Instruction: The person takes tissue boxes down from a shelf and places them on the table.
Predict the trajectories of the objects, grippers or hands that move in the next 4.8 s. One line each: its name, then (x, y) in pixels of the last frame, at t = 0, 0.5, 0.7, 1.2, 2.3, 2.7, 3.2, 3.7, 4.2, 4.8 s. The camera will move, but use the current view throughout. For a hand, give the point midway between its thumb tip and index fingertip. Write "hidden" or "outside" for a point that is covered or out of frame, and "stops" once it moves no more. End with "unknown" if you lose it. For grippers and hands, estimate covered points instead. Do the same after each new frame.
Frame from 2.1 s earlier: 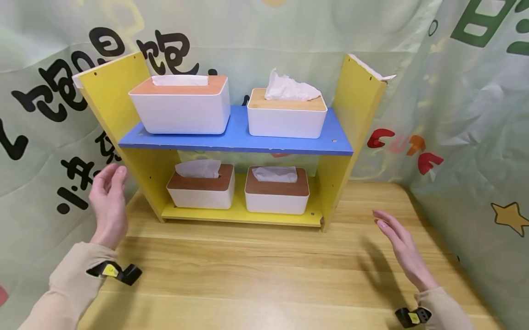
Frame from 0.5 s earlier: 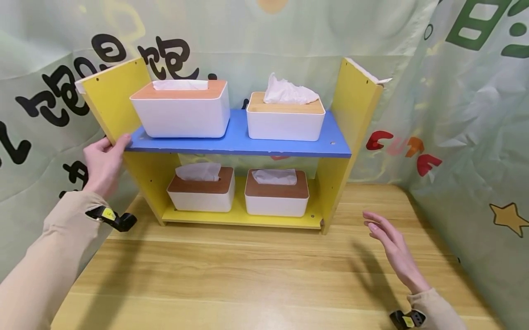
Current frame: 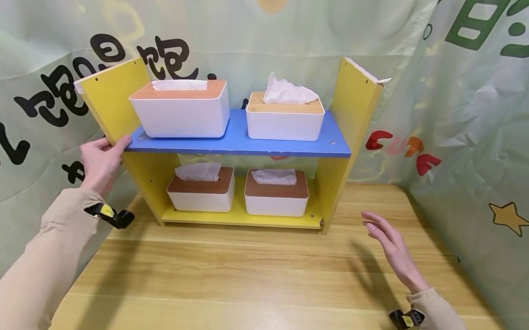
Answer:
right hand: (373, 220) (369, 219) (368, 215) (369, 203) (353, 168) (344, 149) (333, 132) (329, 114) (324, 104) (316, 102)

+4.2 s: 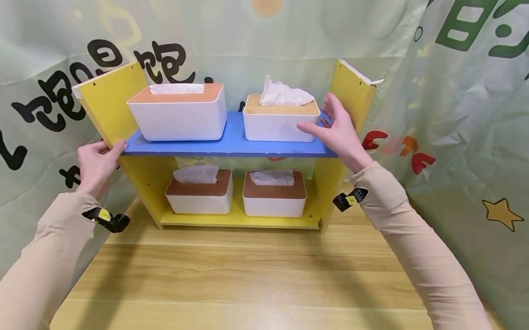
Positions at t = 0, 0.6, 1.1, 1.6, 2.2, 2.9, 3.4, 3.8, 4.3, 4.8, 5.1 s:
white tissue box with light bamboo lid: (282, 118) (282, 118) (282, 119) (282, 119) (281, 118) (281, 118) (277, 118) (273, 119) stops
right hand: (319, 105) (312, 103) (304, 108) (305, 104) (310, 98) (308, 96) (305, 98) (305, 100) (303, 103) (298, 107) (297, 107)

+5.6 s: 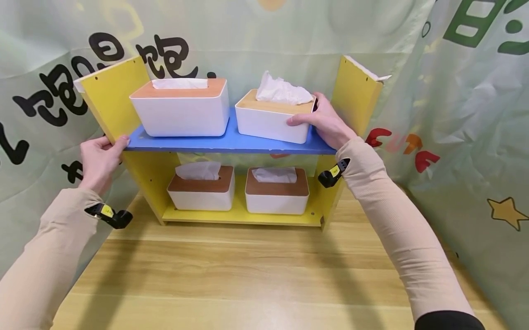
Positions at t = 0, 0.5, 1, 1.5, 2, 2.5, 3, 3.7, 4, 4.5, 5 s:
white tissue box with light bamboo lid: (275, 116) (276, 113) (275, 113) (281, 115) (289, 122) (298, 135) (307, 153) (326, 182) (330, 194) (345, 206) (361, 218)
right hand: (300, 106) (303, 101) (303, 100) (314, 100) (321, 108) (335, 120) (343, 136) (361, 169) (364, 184) (377, 200) (393, 213)

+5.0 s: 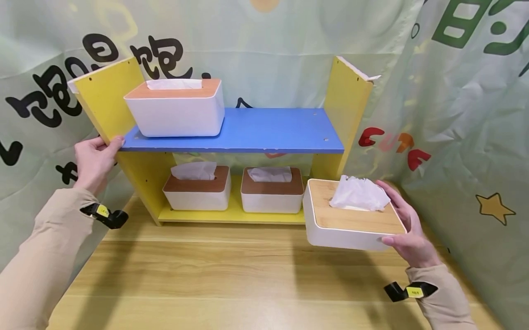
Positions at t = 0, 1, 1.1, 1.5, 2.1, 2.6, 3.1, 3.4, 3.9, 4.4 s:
white tissue box with light bamboo lid: (354, 215) (383, 222) (383, 223) (375, 224) (369, 217) (366, 213) stops
right hand: (385, 210) (413, 217) (412, 218) (402, 215) (394, 208) (394, 205) (391, 209) (392, 211) (391, 213) (389, 215)

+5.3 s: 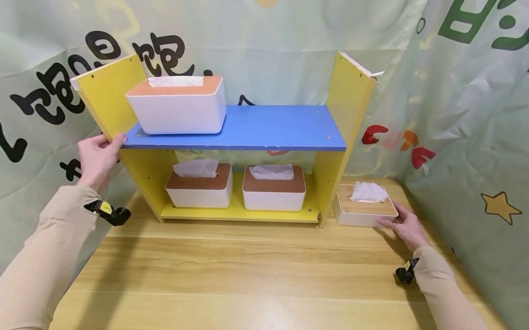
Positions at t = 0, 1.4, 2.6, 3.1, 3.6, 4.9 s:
right hand: (390, 210) (390, 209) (399, 200) (396, 192) (379, 186) (275, 119)

